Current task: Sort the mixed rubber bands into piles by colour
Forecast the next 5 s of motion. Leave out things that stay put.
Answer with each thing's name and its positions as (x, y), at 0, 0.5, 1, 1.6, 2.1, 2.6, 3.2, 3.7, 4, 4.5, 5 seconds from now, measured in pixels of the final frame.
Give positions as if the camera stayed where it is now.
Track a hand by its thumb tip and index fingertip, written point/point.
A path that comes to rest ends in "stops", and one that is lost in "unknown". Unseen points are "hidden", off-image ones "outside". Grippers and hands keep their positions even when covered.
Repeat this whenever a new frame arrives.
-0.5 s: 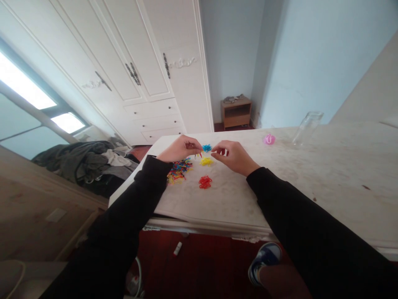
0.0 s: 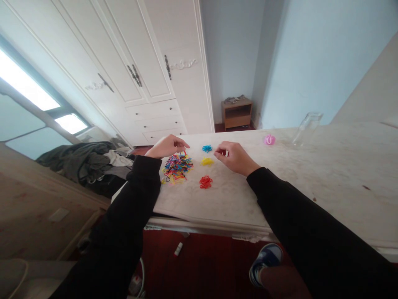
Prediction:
red rubber band: (185, 153) hidden hidden hidden hidden (207, 156) (211, 156) (210, 154) (214, 145) (214, 150) (206, 175)
black rubber band: hidden hidden hidden hidden hidden (204, 159) (203, 160) (202, 161) (194, 155) (200, 158) (200, 155)
left hand: (185, 151)/(189, 149) (193, 165)/(198, 162) (191, 162)/(196, 159) (191, 168)/(199, 164) (192, 162)/(196, 157) (209, 154)/(207, 150) (210, 157)/(208, 152) (210, 157)/(207, 151) (203, 153)/(197, 145) (208, 154)/(203, 149) (207, 152)/(201, 147)
right hand: (216, 154)/(216, 157) (216, 155)/(216, 159) (216, 156)/(216, 160) (217, 158)/(216, 162) (217, 158)/(216, 162) (209, 163)/(211, 162) (215, 158)/(213, 158) (215, 156)/(215, 158) (226, 143)/(226, 146) (217, 152)/(218, 154) (209, 176)/(209, 176)

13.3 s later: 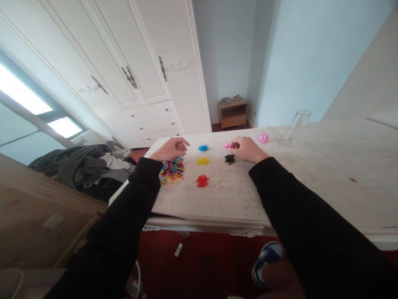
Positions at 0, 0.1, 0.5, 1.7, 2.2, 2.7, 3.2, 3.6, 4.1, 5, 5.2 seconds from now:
left hand: (185, 154)/(189, 148) (184, 153)/(188, 146) (184, 153)/(186, 146) (186, 149)/(186, 148) (186, 149)/(189, 148) (206, 156)/(201, 152) (209, 159)/(206, 154) (207, 156)/(205, 153) (207, 155)/(204, 154) (199, 153)/(197, 154) (200, 156)/(200, 157)
right hand: (233, 150)/(231, 152) (232, 149)/(231, 152) (232, 149)/(231, 152) (232, 150)/(230, 153) (232, 150)/(230, 152) (211, 156)/(210, 155) (209, 157)/(208, 159) (213, 153)/(212, 156) (213, 152)/(212, 155) (225, 140)/(223, 143) (223, 144)/(221, 145)

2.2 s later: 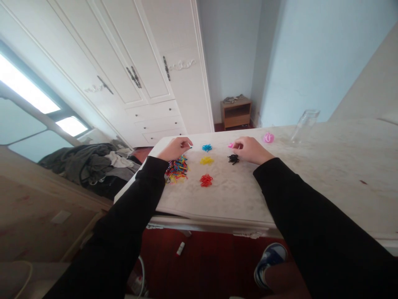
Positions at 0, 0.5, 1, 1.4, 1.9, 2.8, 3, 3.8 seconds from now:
left hand: (189, 149)/(192, 147) (209, 156)/(205, 152) (212, 159)/(209, 154) (210, 156)/(208, 153) (210, 154)/(207, 154) (202, 153)/(200, 154) (204, 156)/(203, 157) (212, 163)/(213, 151)
right hand: (235, 150)/(233, 152) (215, 156)/(213, 155) (212, 157)/(211, 159) (217, 153)/(215, 156) (216, 152)/(215, 155) (228, 140)/(227, 143) (227, 144)/(225, 145) (209, 157)/(203, 155)

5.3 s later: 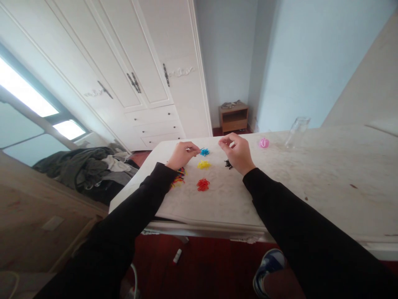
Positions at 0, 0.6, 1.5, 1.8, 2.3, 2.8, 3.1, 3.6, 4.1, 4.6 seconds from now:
black rubber band: hidden hidden (210, 155) (210, 153) (215, 149) (228, 154) (231, 159) hidden hidden hidden
left hand: (201, 151)/(199, 153) (205, 152)/(204, 140) (211, 157)/(210, 146) (209, 155)/(209, 146) (207, 155)/(202, 148) (199, 154)/(201, 147) (190, 150)/(193, 143) (183, 162)/(189, 161) (181, 158)/(189, 155) (188, 157)/(189, 155)
right hand: (221, 143)/(220, 145) (220, 148)/(219, 149) (214, 155)/(214, 159) (214, 154)/(216, 159) (227, 145)/(228, 149) (234, 153)/(235, 158) (236, 158)/(234, 160) (234, 153)/(237, 157) stops

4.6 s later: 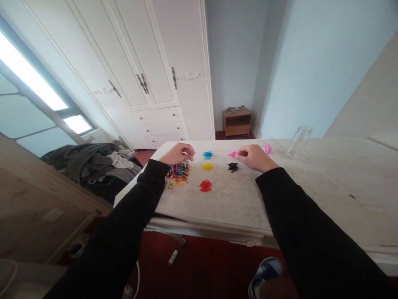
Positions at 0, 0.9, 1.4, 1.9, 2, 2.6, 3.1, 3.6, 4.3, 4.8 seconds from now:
pink rubber band: hidden hidden hidden (201, 152) (207, 152) (218, 157) stops
left hand: (192, 158)/(193, 156) (195, 164)/(197, 161) (192, 163)/(194, 163) (201, 154)/(198, 152) (208, 153)/(204, 151) (218, 161)/(217, 152) (215, 157)/(214, 154) stops
right hand: (238, 156)/(241, 161) (238, 157)/(241, 162) (238, 157)/(240, 161) (235, 155)/(239, 161) (231, 154)/(234, 159) (220, 159)/(220, 158) (222, 157)/(221, 158) stops

